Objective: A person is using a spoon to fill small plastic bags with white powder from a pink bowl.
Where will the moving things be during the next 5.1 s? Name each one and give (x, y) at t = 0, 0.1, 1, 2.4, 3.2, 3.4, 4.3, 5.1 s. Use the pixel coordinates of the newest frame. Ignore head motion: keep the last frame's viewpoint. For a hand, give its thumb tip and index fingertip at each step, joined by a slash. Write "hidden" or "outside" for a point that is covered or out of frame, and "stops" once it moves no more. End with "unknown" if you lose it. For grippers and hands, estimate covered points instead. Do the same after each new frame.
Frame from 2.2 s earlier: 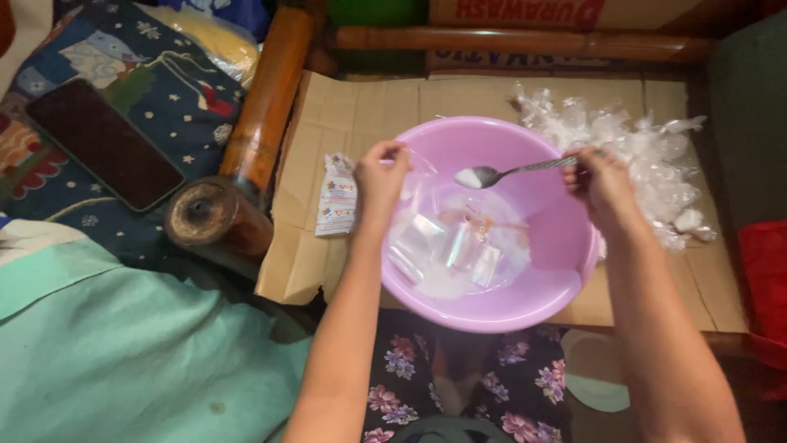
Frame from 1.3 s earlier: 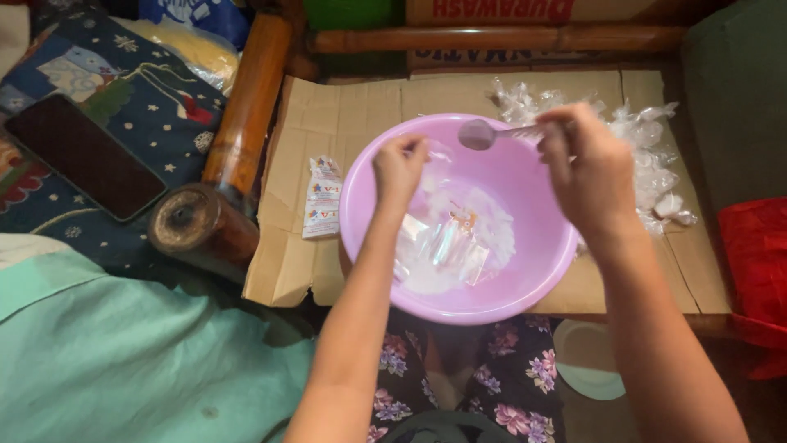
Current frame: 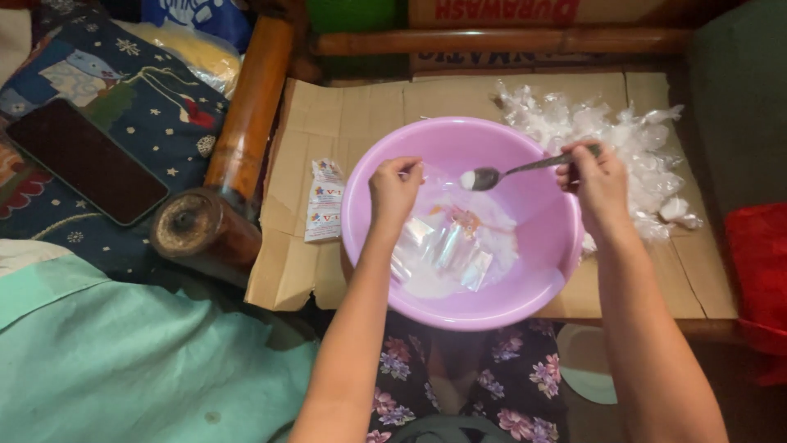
metal spoon: (516, 170) (524, 161) (491, 206) (458, 210) stops
small clear plastic bag: (433, 197) (442, 198) (437, 175) (447, 219) (453, 230) (437, 227) (536, 80) hidden
left hand: (419, 168)/(419, 159) (430, 169)/(428, 162) (421, 132)/(422, 123) (447, 231)/(452, 217) (459, 232)/(457, 234) (433, 211)/(438, 221) (432, 278)/(427, 265) (432, 277)/(427, 277)
right hand: (575, 149)/(567, 149) (592, 140)/(580, 139) (523, 204)/(525, 202) (455, 212)/(451, 194) (458, 220)/(461, 212) (432, 232)/(436, 209) (543, 79)/(550, 63) (426, 233)/(422, 231)

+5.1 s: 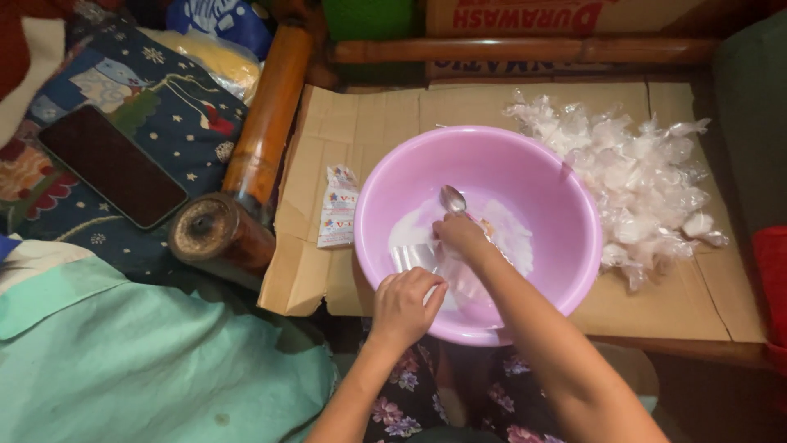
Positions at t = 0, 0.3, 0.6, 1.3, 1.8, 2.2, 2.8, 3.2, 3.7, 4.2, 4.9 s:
stack of clear plastic bags: (419, 255) (484, 211) (510, 210) (518, 210) stops
small clear plastic bag: hidden hidden hidden (471, 247) (472, 255) (468, 241) (475, 240) (487, 252) (481, 252) (476, 257) (475, 260)
left hand: (446, 286)/(440, 286) (448, 285)/(442, 284) (449, 283)/(442, 282) (463, 251)/(438, 217) (468, 246)/(472, 238) (435, 220)/(436, 224) (452, 223)/(455, 220) (486, 255)/(477, 226) (471, 242)/(471, 241) (471, 241)/(471, 234) (466, 240)/(471, 242)
right hand: (440, 240)/(436, 238) (512, 204)/(508, 195) (496, 228)/(490, 213) (490, 228)/(484, 230) (458, 253)/(465, 227) (500, 217)/(504, 214) (503, 213)/(502, 210) (491, 226)/(495, 229) (489, 227)/(496, 210) (475, 239)/(471, 233) (466, 245)/(468, 233)

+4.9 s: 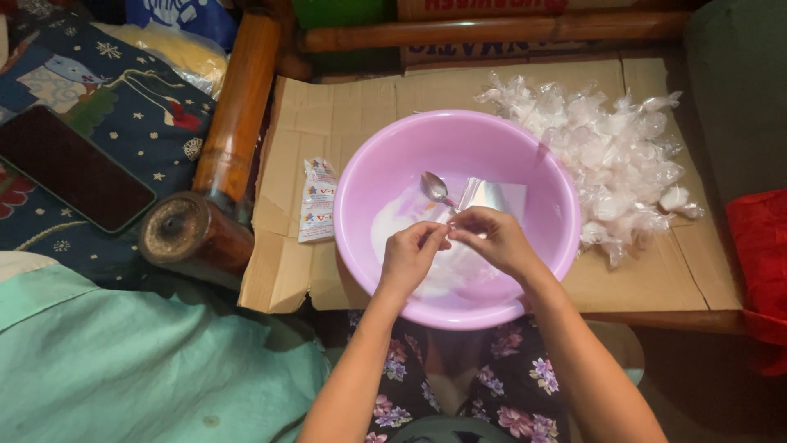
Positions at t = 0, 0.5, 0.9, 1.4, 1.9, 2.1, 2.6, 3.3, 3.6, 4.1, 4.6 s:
small clear plastic bag: (454, 250) (452, 249) (451, 246) (455, 250) (455, 248) (453, 249) (453, 251) (454, 249) (472, 245) (457, 252) (448, 251)
left hand: (444, 230)/(449, 232) (443, 228)/(446, 230) (446, 224)/(446, 219) (448, 229)/(452, 242) (453, 232)/(446, 229) (446, 228)/(444, 248) (442, 226)/(447, 233) (448, 232)/(451, 228) (467, 255)/(471, 251) (451, 229)/(455, 233) (440, 231)/(434, 228)
right hand: (444, 235)/(446, 223) (453, 227)/(451, 223) (453, 227)/(452, 226) (460, 221)/(464, 237) (457, 225)/(463, 232) (454, 227)/(450, 221) (450, 236)/(449, 225) (450, 230)/(450, 221) (469, 208)/(471, 209) (466, 219)/(465, 236) (456, 220)/(469, 244)

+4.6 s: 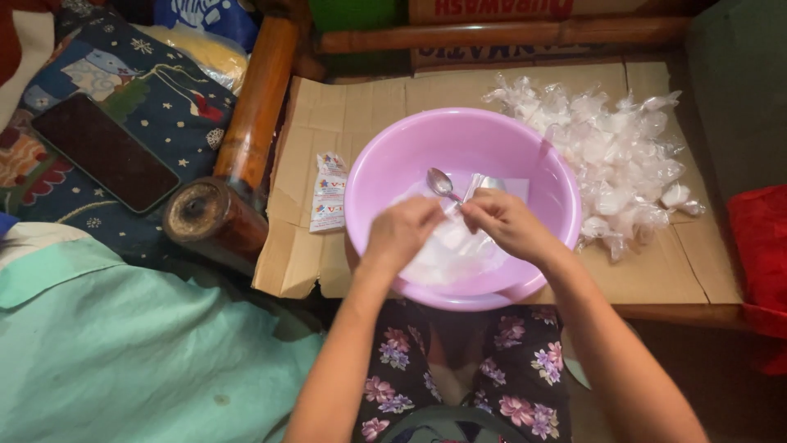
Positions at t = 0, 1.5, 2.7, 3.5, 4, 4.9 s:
metal spoon: (460, 203) (460, 203) (455, 205) (468, 166) (456, 232) (486, 244)
small clear plastic bag: (453, 236) (448, 232) (404, 228) stops
left hand: (445, 216)/(440, 214) (451, 203)/(448, 193) (385, 226)/(381, 206) (382, 222)/(377, 201) stops
right hand: (461, 206)/(473, 229) (460, 217)/(451, 205) (474, 234)/(484, 221) (490, 159)/(491, 164) (472, 225)/(467, 225) (505, 240)/(494, 235)

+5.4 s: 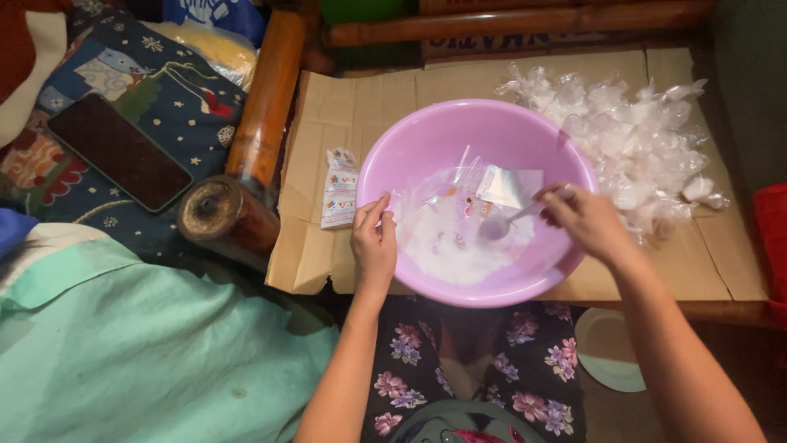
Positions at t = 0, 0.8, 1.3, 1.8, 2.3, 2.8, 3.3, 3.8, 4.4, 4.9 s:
metal spoon: (519, 214) (541, 201) (532, 198) (551, 225) (496, 230) (527, 186) (544, 186) (452, 185) stops
small clear plastic bag: (411, 218) (465, 216) (475, 214) (424, 202) (424, 217) (472, 220) (448, 208) (444, 212) (440, 191) (474, 217)
left hand: (385, 215)/(385, 194) (457, 205)/(456, 185) (463, 201)/(462, 179) (402, 180)/(400, 158) (402, 195)/(401, 175) (458, 207)/(460, 187) (433, 189)/(431, 167) (431, 175)/(427, 158) (476, 203)/(455, 166) (473, 220)/(491, 203)
right hand: (544, 201)/(538, 196) (605, 185)/(586, 184) (523, 211)/(515, 200) (570, 189)/(565, 209) (523, 198)/(516, 206) (545, 168)/(536, 170) (583, 163)/(571, 169) (522, 215)/(531, 177) (435, 185)/(436, 177) (471, 238)/(467, 194)

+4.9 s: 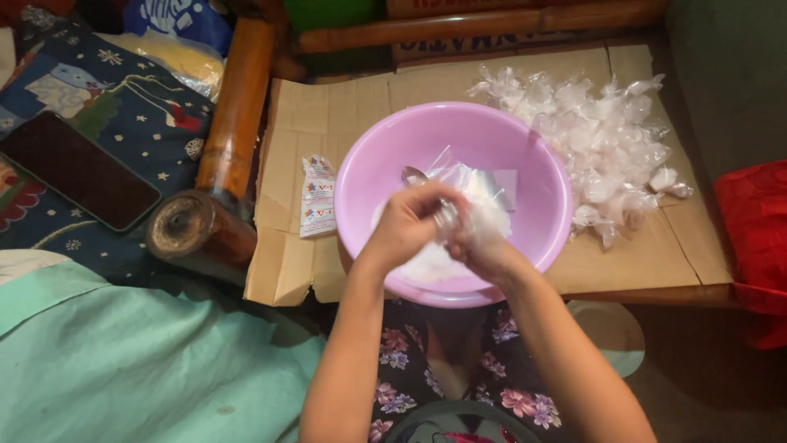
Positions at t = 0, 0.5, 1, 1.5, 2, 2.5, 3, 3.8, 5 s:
small clear plastic bag: (453, 219) (420, 205) (444, 217) (418, 236) (524, 78) (519, 96) stops
small clear plastic bag: hidden hidden hidden hidden hidden (468, 191) (472, 193) (462, 210) (455, 187)
left hand: (450, 223)/(466, 206) (429, 194)/(421, 183) (450, 220)/(434, 186) (406, 219)/(379, 192) (433, 248)/(432, 233) (436, 253)/(436, 247) (433, 252)/(430, 239) (451, 209)/(450, 202) (383, 209)/(384, 200)
right hand: (451, 240)/(445, 196) (424, 224)/(432, 207) (454, 211)/(453, 207) (426, 237)/(420, 231) (532, 64)/(533, 66) (476, 209)/(467, 199) (471, 187)/(471, 186) (478, 185)/(472, 184) (514, 134)/(517, 137)

